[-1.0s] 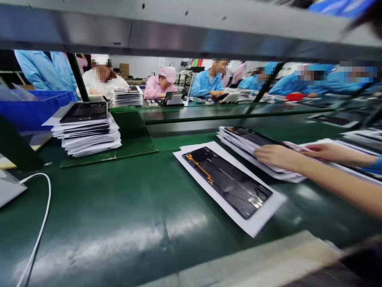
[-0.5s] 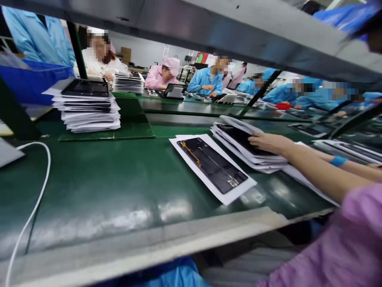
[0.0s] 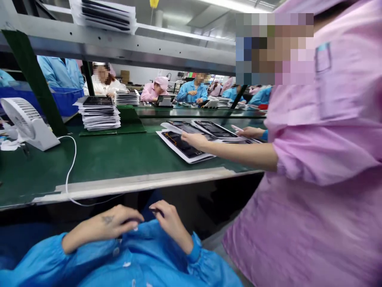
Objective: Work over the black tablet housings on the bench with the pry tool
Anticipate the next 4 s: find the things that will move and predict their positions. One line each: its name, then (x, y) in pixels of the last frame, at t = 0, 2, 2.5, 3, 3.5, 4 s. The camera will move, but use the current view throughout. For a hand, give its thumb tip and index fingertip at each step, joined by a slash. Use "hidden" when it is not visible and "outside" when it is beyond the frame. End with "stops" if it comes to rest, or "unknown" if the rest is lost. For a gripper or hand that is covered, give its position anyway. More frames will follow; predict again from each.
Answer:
stack of black tablet housings with white paper sheets: (185, 146) hidden (149, 137) (147, 143) (150, 141) (154, 140)
small dark pry tool: (155, 210) (167, 170) hidden hidden hidden hidden
right hand: (150, 208)/(150, 207) (171, 169)/(166, 171) (150, 156)/(145, 160) (154, 145)/(149, 146) (162, 152)/(156, 157) (155, 156)/(152, 158)

